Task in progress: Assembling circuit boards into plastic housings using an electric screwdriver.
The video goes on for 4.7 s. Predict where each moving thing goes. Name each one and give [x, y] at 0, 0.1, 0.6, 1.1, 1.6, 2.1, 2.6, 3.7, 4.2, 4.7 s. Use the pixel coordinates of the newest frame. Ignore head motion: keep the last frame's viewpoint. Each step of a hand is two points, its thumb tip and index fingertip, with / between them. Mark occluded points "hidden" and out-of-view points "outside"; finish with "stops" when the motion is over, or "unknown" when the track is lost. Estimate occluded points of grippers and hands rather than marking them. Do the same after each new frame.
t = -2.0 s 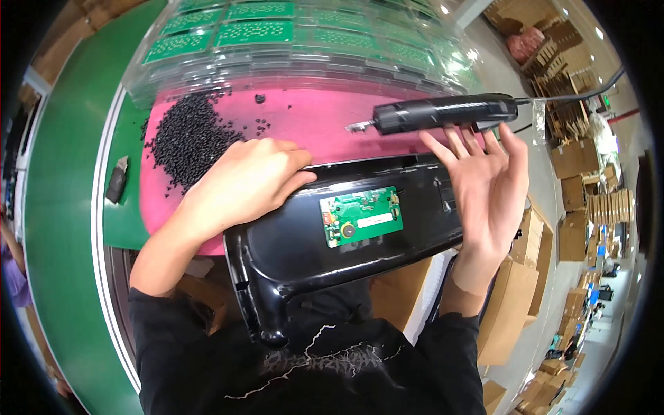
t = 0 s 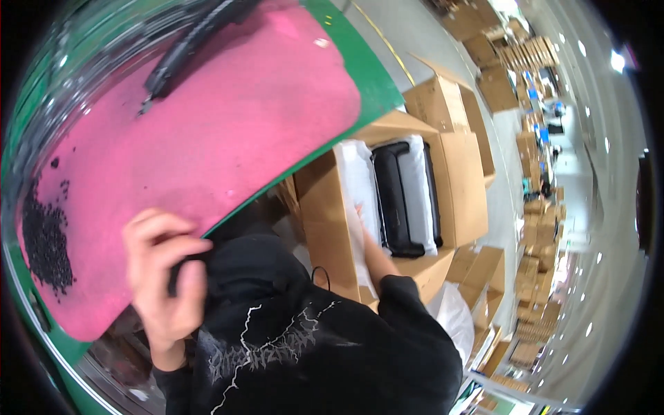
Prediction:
white foam sheet: [358, 202] [344, 198] [417, 195] [527, 196] [477, 361] [393, 380] [397, 362] [417, 358] [406, 377] [371, 343]
left hand: [195, 264]/[197, 245] [229, 261]/[236, 244] [265, 186]/[276, 164] [253, 208]/[260, 183] [221, 190]/[230, 164] [202, 151]/[208, 123] [321, 200]/[336, 186] [263, 138]/[270, 123] [271, 157]/[283, 142] [249, 132]/[255, 116]
right hand: [349, 204]/[368, 199] [326, 226]/[337, 219] [498, 215]/[488, 214] [576, 150]/[583, 145] [498, 322]/[503, 322] [341, 362]/[340, 364] [352, 342]/[347, 343] [389, 339]/[389, 340] [418, 410]/[434, 412] [328, 350]/[325, 347]

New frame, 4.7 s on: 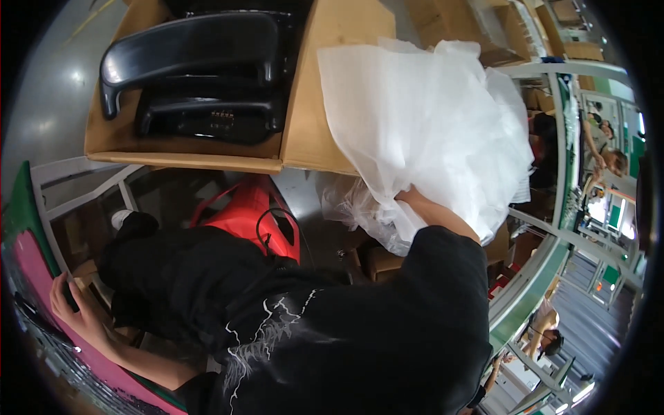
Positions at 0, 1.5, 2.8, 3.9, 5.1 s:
black plastic housing: [192, 50] [192, 50] [181, 39] hidden outside
white foam sheet: [425, 135] [461, 156] hidden hidden hidden
left hand: [69, 283]/[62, 274] [73, 304]/[68, 289] [162, 238]/[144, 239] unknown
right hand: [391, 184]/[387, 183] [407, 209]/[406, 195] [229, 61]/[234, 49] [27, 138]/[24, 133] unknown

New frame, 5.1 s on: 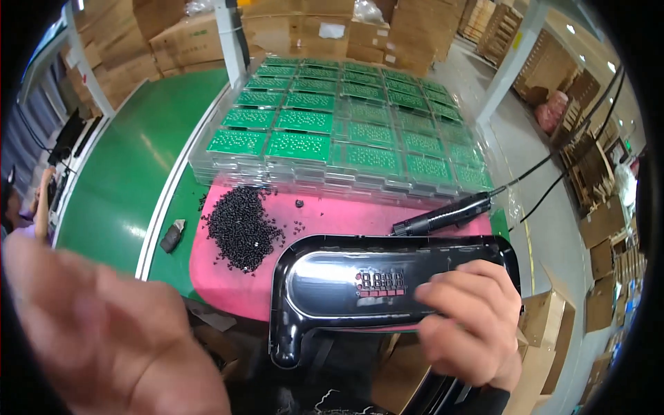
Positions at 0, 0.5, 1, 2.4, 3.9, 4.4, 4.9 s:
black plastic housing: [392, 282] [411, 291] [383, 289] stops
green circuit board: [299, 145] [299, 145] [299, 145] [436, 237] [399, 296] [385, 305] [382, 286]
left hand: [301, 284]/[238, 245] [357, 261]/[371, 241] [349, 256]/[358, 226] [370, 367]/[346, 351] [363, 300]/[385, 260] [352, 318]/[365, 275] [347, 306]/[362, 262]

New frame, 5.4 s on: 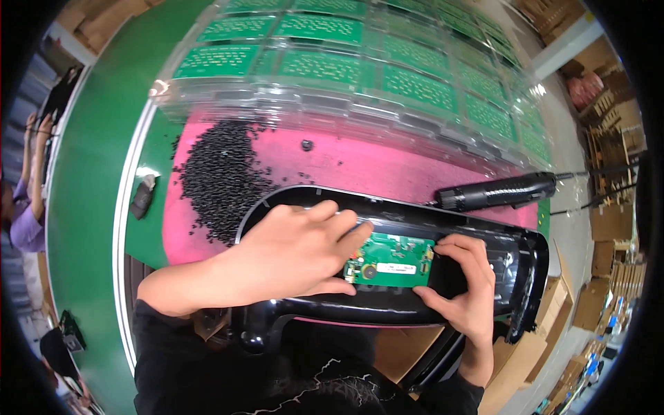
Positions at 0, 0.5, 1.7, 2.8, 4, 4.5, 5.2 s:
black electric screwdriver: [496, 192] [496, 192] [491, 396] [470, 396] [522, 312] [520, 286] [476, 379]
left hand: [345, 287]/[368, 223] [296, 170]/[292, 154] [367, 267]/[382, 254] [364, 271]/[373, 264] [361, 255]/[355, 246] [358, 284]/[361, 266] [371, 298]/[371, 274]
right hand: [422, 288]/[440, 252] [513, 241]/[534, 209] unknown

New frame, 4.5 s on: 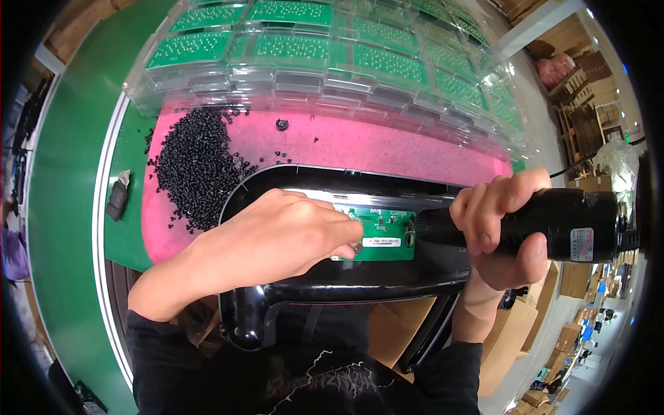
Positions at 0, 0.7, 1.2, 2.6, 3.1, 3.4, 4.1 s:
black electric screwdriver: [519, 226] [508, 298] [518, 291] [497, 263] [494, 285] [471, 285] [475, 308]
left hand: [348, 261]/[348, 242] [363, 271]/[360, 246] [368, 257]/[368, 235] [353, 242]/[346, 226] [342, 216]/[342, 209] [349, 209]/[335, 203] [344, 235]/[343, 225]
right hand: [541, 241]/[514, 189] [591, 347]/[583, 288] [606, 342]/[595, 271] [595, 312]/[564, 242] [553, 349]/[526, 262] [506, 347]/[472, 254] [510, 401]/[509, 303]

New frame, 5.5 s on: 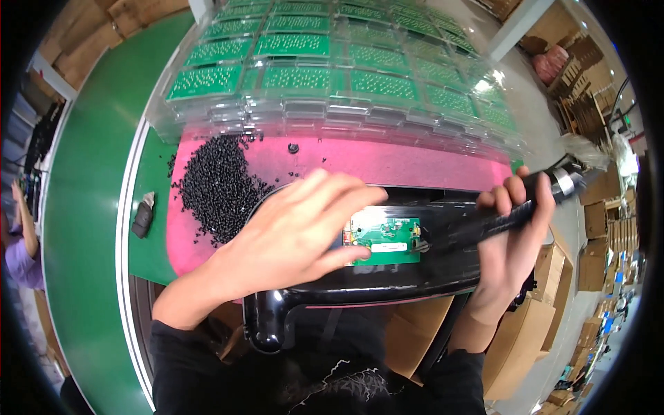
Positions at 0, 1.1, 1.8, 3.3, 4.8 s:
black plastic housing: [384, 249] [55, 190] [50, 276] stops
black plastic housing: hidden [429, 298] hidden [482, 315] [359, 260]
black electric screwdriver: [503, 210] [493, 166] stops
green circuit board: [383, 241] [65, 211] [51, 281] stops
green circuit board: [290, 48] [290, 48] [290, 48] [290, 48] [373, 114]
left hand: [353, 251]/[373, 191] [75, 265]/[72, 247] [96, 238]/[92, 227] [391, 393]/[412, 367] [304, 166]/[312, 109]
right hand: [549, 187]/[524, 175] [398, 315]/[399, 319] [384, 269]/[383, 269] [482, 380]/[509, 319] [384, 108]/[373, 90]

